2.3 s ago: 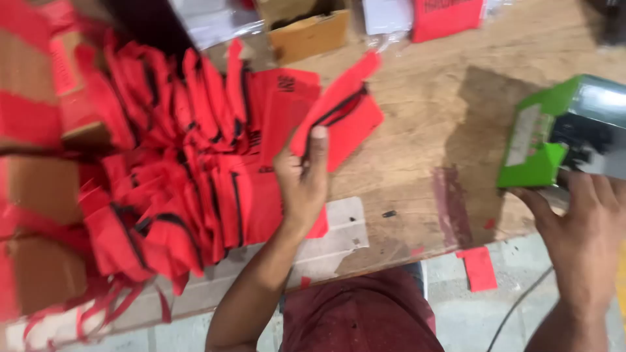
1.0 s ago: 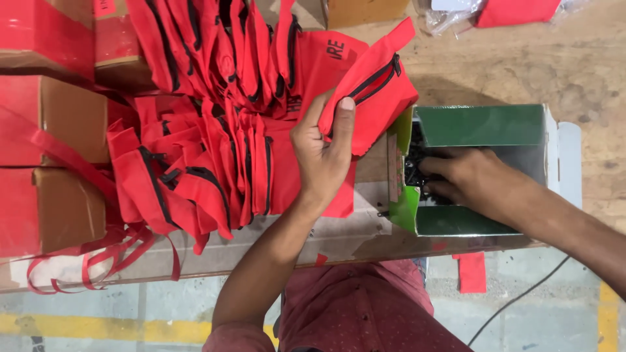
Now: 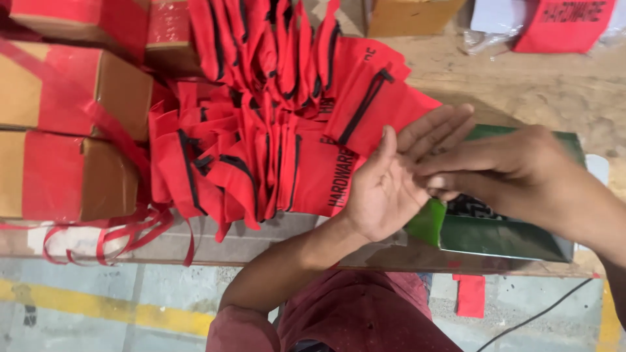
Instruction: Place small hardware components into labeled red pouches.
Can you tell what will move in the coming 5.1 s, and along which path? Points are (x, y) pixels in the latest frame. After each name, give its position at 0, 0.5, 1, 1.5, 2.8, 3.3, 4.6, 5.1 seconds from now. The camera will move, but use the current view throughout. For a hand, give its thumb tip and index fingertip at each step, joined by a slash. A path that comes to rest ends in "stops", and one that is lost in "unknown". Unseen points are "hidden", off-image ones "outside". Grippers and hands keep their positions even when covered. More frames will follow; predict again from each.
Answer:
handful of black screws: hidden (380, 139) (400, 144) (395, 144) (402, 146) (402, 149) hidden hidden
left hand: (385, 126)/(448, 109) (353, 112)/(405, 81) (376, 117)/(421, 107) (372, 114)/(423, 88) (380, 118)/(430, 97) (377, 118)/(428, 91) (392, 115)/(425, 108) (625, 141)/outside
right hand: (459, 181)/(431, 170) (442, 141)/(426, 119) (420, 132)/(404, 126) (514, 185)/(490, 180) (431, 169)/(406, 130) (436, 161)/(429, 139) (488, 104)/(465, 83) outside/(590, 95)

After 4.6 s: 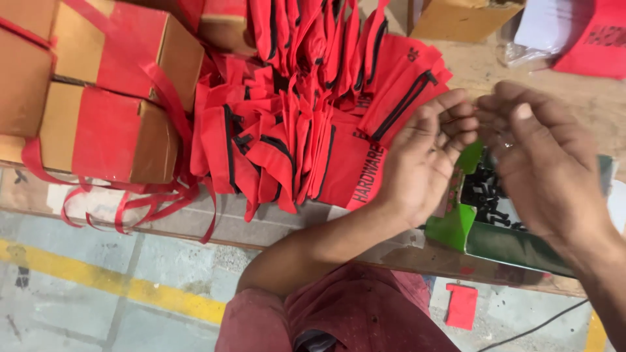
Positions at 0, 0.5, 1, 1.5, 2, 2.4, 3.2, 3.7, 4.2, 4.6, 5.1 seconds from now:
red zippered hardware pouch: (407, 98) (407, 98) (429, 105) (486, 99) (487, 86) (501, 74) (484, 76) (507, 68) (533, 90) (617, 53) outside
handful of black screws: hidden hidden (601, 164) (571, 140) hidden hidden hidden hidden hidden hidden hidden
left hand: (423, 115)/(456, 112) outside (416, 130)/(405, 92) (478, 162)/(487, 155) (478, 144)/(506, 104) (480, 122)/(487, 29) (494, 103)/(463, 27) (495, 98)/(460, 20) (534, 77)/outside outside (444, 114)/(450, 89)
right hand: (526, 112)/(504, 91) outside/(622, 117) outside/(589, 124) (596, 127)/(562, 126) (563, 108)/(537, 95) (535, 111)/(517, 105) (511, 82)/(488, 80) (516, 118)/(485, 70) (558, 138)/outside outside outside

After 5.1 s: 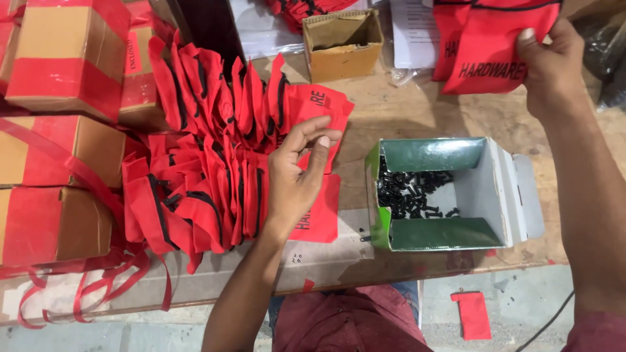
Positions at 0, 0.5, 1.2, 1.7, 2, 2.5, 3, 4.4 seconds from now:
green cardboard screw box: (445, 194) (445, 194) (436, 197) (431, 197) (431, 197) (437, 201) stops
red zippered hardware pouch: (499, 47) (440, 77) stops
left hand: (326, 139)/(327, 119) (309, 146)/(313, 135) (317, 159)/(321, 146) (330, 168)/(336, 156) (342, 173)/(349, 159) (357, 149)/(399, 141) (348, 155)/(388, 147) (349, 158)/(388, 152)
right hand: (523, 28)/(520, 15) (507, 62)/(509, 61) (399, 224)/(379, 202) (429, 207)/(398, 190) (415, 199)/(409, 181) (422, 174)/(412, 160) (394, 169)/(379, 153) (390, 159)/(373, 149)

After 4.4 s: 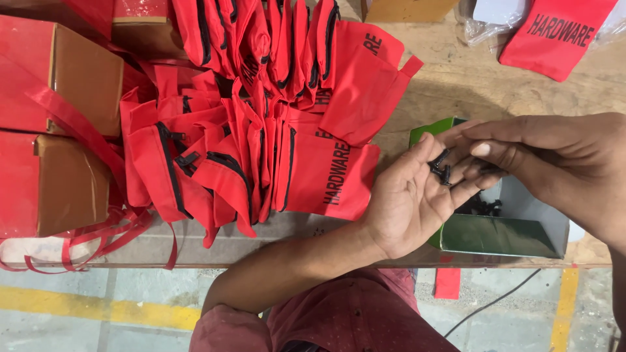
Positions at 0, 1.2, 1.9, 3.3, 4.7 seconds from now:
handful of black screws: (441, 169) (485, 185) (446, 182) (461, 182) (455, 181)
left hand: (422, 134)/(473, 134) (475, 186)/(485, 170) (437, 151)/(478, 159) (421, 142)/(492, 137) (421, 141)/(487, 139)
right hand: (488, 150)/(464, 130) (510, 181)/(493, 170) (537, 176)/(531, 155) (496, 201)/(503, 175) (482, 202)/(481, 177)

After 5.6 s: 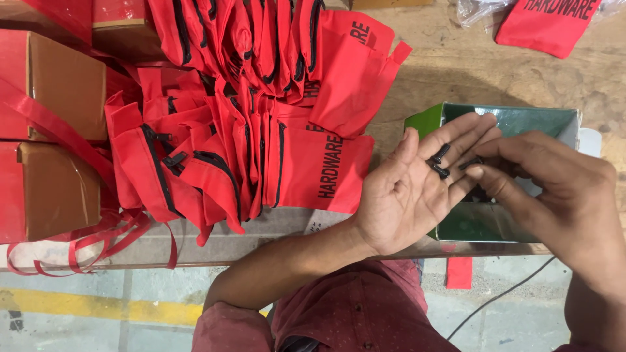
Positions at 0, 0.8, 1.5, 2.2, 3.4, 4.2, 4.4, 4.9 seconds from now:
red zippered hardware pouch: (356, 88) (356, 88) (366, 81) (478, 4) (484, 60) (478, 39) (488, 33) (544, 64)
handful of black screws: (443, 163) (499, 170) (546, 175) (595, 71) hidden hidden hidden hidden
left hand: (406, 127)/(477, 117) outside/(622, 151) (377, 126)/(368, 85) (447, 61)/(474, 30) (529, 104)/(576, 35) (507, 67)/(546, 4) (506, 68)/(550, 7) (502, 76)/(598, 37)
right hand: (478, 174)/(479, 148) (620, 162)/(553, 123) (615, 160)/(561, 143) outside/(598, 34) (482, 71)/(459, 51) (487, 44)/(458, 31) (499, 43)/(467, 23) (562, 103)/outside

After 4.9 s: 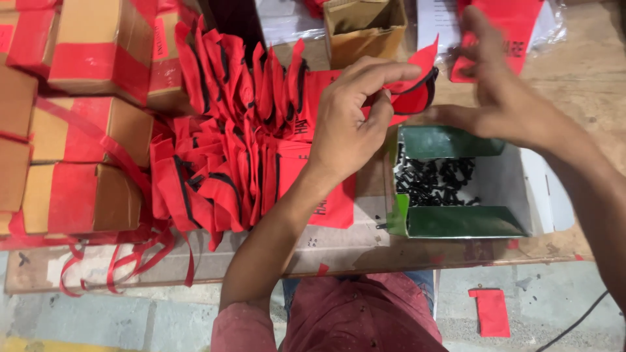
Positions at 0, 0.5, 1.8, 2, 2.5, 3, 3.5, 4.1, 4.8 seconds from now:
green cardboard screw box: (464, 181) (464, 181) (447, 187) (440, 186) (435, 183) (432, 192) stops
red zippered hardware pouch: (409, 90) (510, 25) (443, 72) stops
handful of black screws: hidden hidden hidden hidden (420, 172) (401, 135) (343, 156) (348, 150) (349, 152)
left hand: (381, 98)/(412, 69) (379, 106)/(388, 88) (363, 141)/(373, 133) (367, 142)/(374, 135) (374, 147)/(378, 139) (329, 123)/(364, 108) (326, 132)/(359, 117) (327, 129)/(362, 116) (328, 129)/(364, 112)
right hand: (436, 114)/(468, 18) (544, 25)/(541, 24) (419, 203)/(406, 193) (428, 197)/(412, 184) (448, 180)/(424, 164) (405, 139)/(394, 132) (361, 141)/(351, 141) (356, 129)/(353, 140) (354, 128)/(347, 139)

